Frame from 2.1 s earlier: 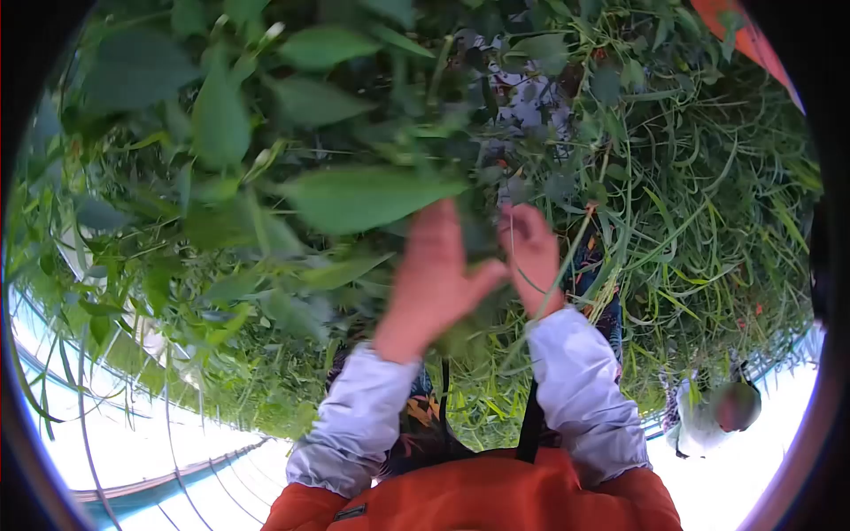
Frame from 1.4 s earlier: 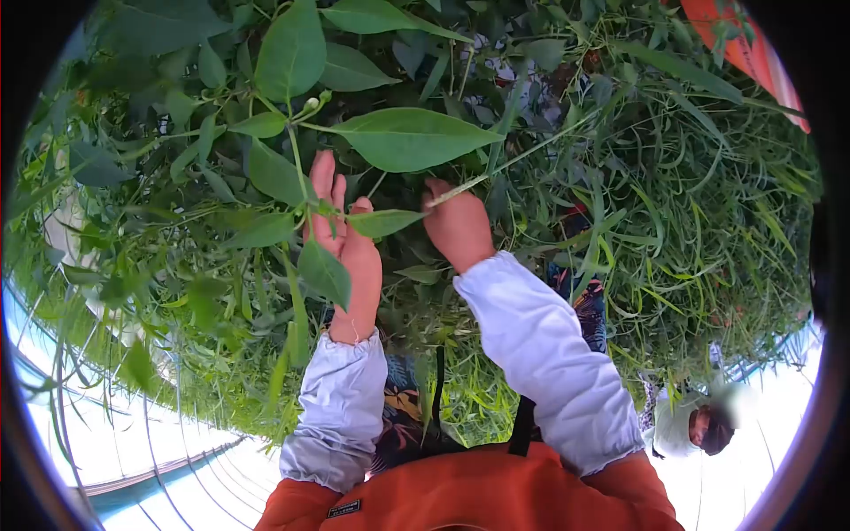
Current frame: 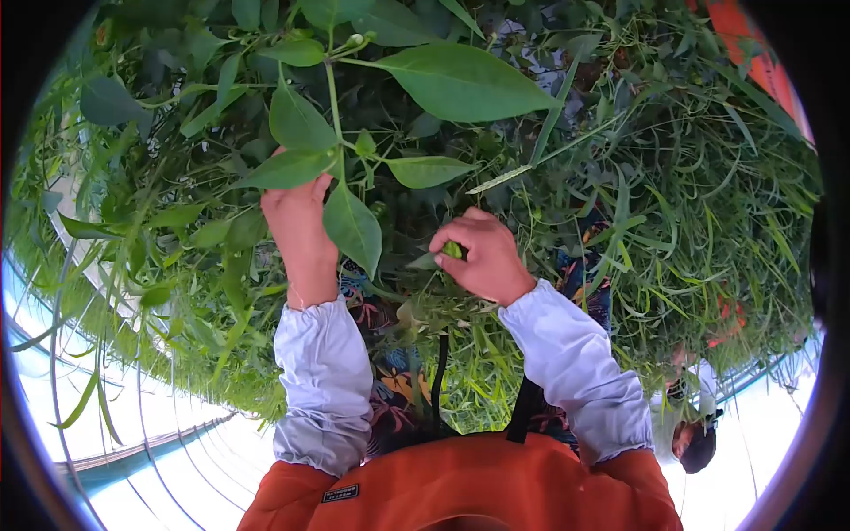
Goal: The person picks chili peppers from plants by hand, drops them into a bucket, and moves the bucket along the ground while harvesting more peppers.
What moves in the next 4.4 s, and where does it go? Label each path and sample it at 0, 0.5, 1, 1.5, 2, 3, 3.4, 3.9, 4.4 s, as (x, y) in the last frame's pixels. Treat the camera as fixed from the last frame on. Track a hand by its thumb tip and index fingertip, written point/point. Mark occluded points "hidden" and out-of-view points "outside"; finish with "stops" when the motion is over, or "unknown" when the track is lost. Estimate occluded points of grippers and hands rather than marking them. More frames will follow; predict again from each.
handful of green chili peppers: (453, 250) (444, 258) (436, 265) (429, 272) (497, 238) (462, 217) (553, 275) (401, 236) (561, 309)
left hand: (307, 157)/(300, 137) (324, 161)/(316, 142) (320, 164)/(316, 145) (318, 162)/(315, 145) (318, 160)/(315, 151) (319, 159)/(319, 148) (314, 159)/(317, 145) (352, 164)/(337, 140) (470, 233)/(464, 216)
right hand: (442, 258)/(442, 248) (471, 189)/(462, 177) (416, 179)/(416, 179) (423, 285)/(427, 263) (455, 225)/(478, 241) (452, 233)/(456, 214) (525, 290)/(517, 290) (381, 249)/(384, 226) (550, 276)/(537, 257)

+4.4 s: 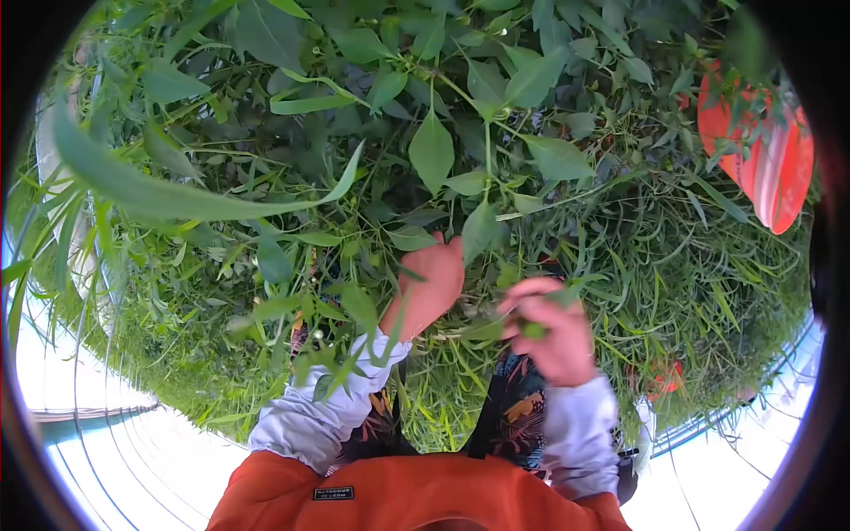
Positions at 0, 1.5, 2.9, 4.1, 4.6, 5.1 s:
handful of green chili peppers: (533, 329) (384, 239) (680, 98) hidden hidden hidden
left hand: (453, 264)/(452, 248) (500, 383)/(516, 361) (517, 270)/(526, 244) (430, 160)/(415, 100) (406, 170)/(402, 106) (322, 95)/(282, 48)
right hand: (528, 302)/(517, 288) (399, 239)/(405, 215) (663, 77)/(670, 50) (460, 98)/(438, 55) outside (326, 55)/(312, 48)

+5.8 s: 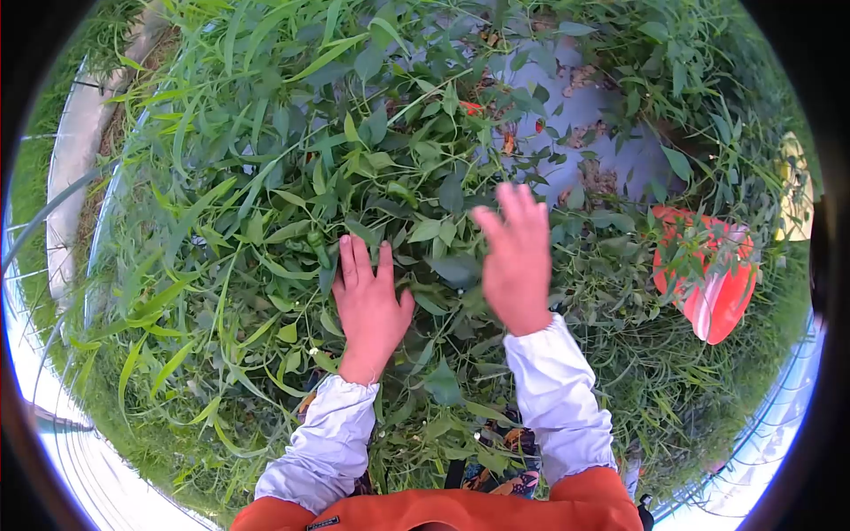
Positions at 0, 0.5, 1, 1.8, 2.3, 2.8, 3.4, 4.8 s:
handful of green chili peppers: hidden (311, 264) (359, 288) (358, 287) (357, 286) (623, 198) (418, 262) (395, 308)
left hand: (402, 292)/(383, 245) (407, 307)/(392, 265) (404, 306)/(393, 278) (409, 307)/(390, 265) (415, 317)/(393, 269) (406, 289)/(359, 247) (398, 284)/(359, 242) (411, 296)/(395, 265)
right hand: (502, 244)/(484, 210) (384, 235)/(376, 223) (339, 298)/(354, 290) (331, 276)/(323, 266) (334, 313)/(338, 298) (633, 160)/(621, 164) (416, 266)/(410, 215) (378, 301)/(368, 288)

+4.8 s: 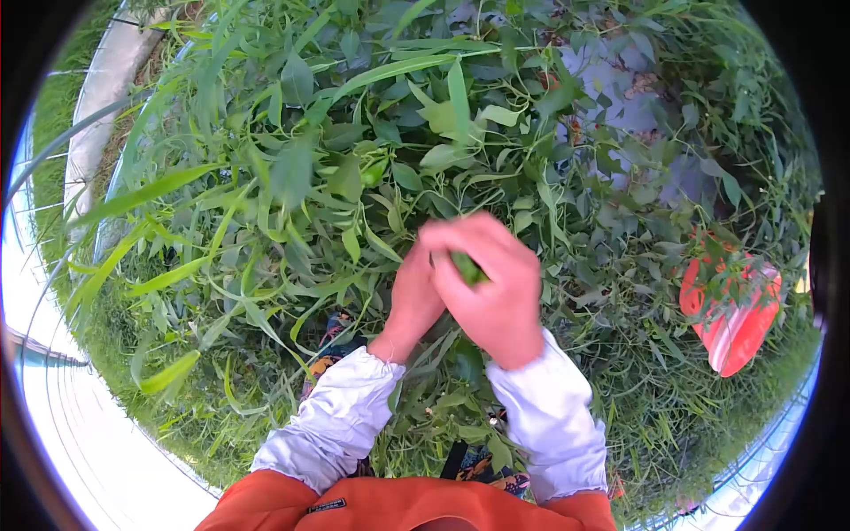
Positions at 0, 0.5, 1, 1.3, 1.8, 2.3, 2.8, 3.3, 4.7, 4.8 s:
handful of green chili peppers: (467, 268) (756, 320) hidden hidden hidden hidden hidden hidden hidden hidden
red chili pepper: (539, 77) (539, 77) (539, 77) (539, 77) (539, 77) (539, 77) (539, 77) (539, 77) (517, 107) (534, 107)
left hand: (462, 264)/(448, 228) (457, 267)/(425, 225) (469, 305)/(446, 252) (469, 304)/(447, 253) (470, 295)/(470, 258) (494, 298)/(490, 238) (499, 267)/(479, 206) (495, 282)/(495, 233) (507, 292)/(492, 240) (507, 293)/(493, 239)
right hand: (441, 260)/(436, 242) (749, 294)/(756, 290) (777, 186)/(781, 176) (506, 12)/(504, 34) (521, 253)/(492, 211) (516, 262)/(503, 226) (520, 241)/(508, 215) (497, 161)/(504, 146) (529, 130)/(536, 126) (531, 135)/(552, 129)

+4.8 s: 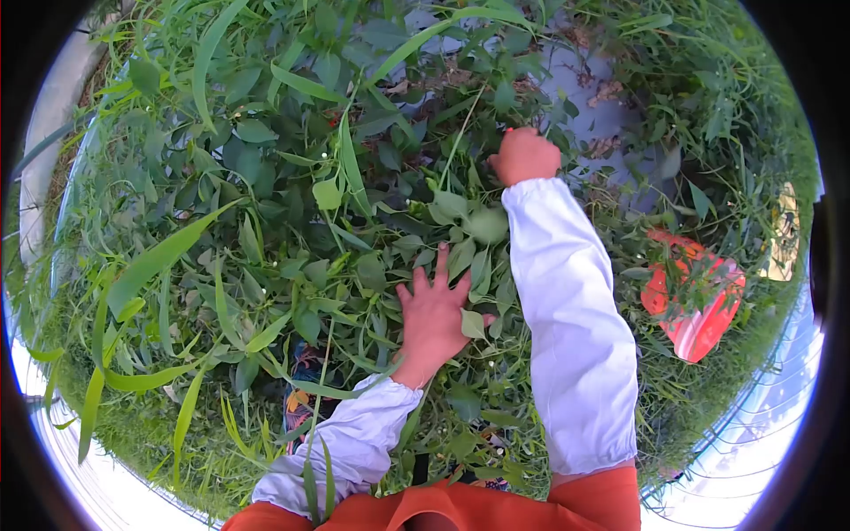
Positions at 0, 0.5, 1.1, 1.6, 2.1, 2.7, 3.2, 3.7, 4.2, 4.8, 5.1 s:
red chili pepper: (509, 131) (491, 155) (634, 308) hidden hidden hidden hidden hidden hidden hidden hidden
green chili pepper: hidden hidden hidden hidden hidden (485, 184) (415, 120) (351, 185) (302, 244) hidden hidden
left hand: (484, 322)/(466, 269) (480, 321)/(469, 266) (473, 320)/(456, 280) (495, 318)/(477, 287) (486, 334)/(471, 287) (361, 257)/(334, 224) (276, 265)/(297, 248) (230, 280)/(217, 251) (272, 303)/(256, 283) (341, 329)/(287, 303) (362, 325)/(320, 298)
right hand: (500, 155)/(521, 149) (499, 151)/(511, 147) (610, 284)/(618, 279) (725, 319)/(739, 326) (495, 57)/(504, 66) (464, 164)/(481, 157) (392, 73)/(382, 77) (260, 273)/(248, 268) (287, 252)/(269, 238) (358, 251)/(358, 248) (370, 274)/(367, 270)

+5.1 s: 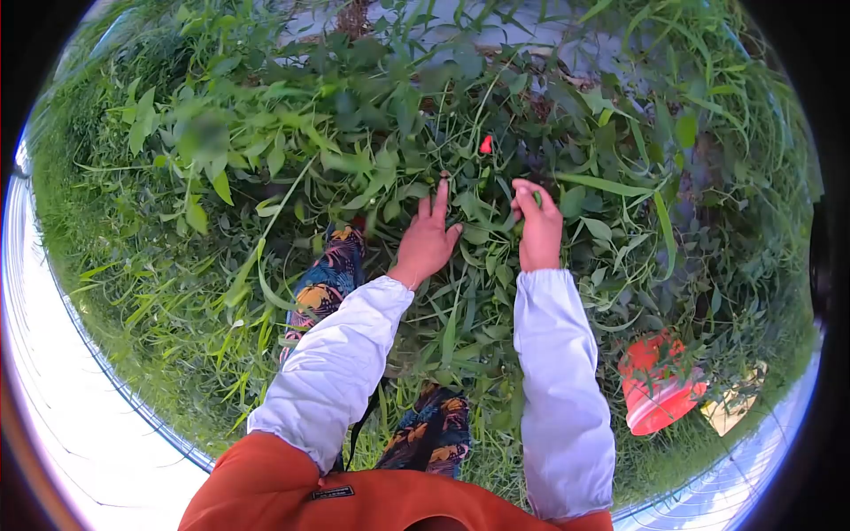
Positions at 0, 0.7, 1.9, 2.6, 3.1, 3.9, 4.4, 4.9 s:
left hand: (458, 228)/(441, 180) (441, 463)/(447, 440) unknown
right hand: (521, 188)/(515, 184) (511, 482)/(500, 470) outside outside outside outside outside outside

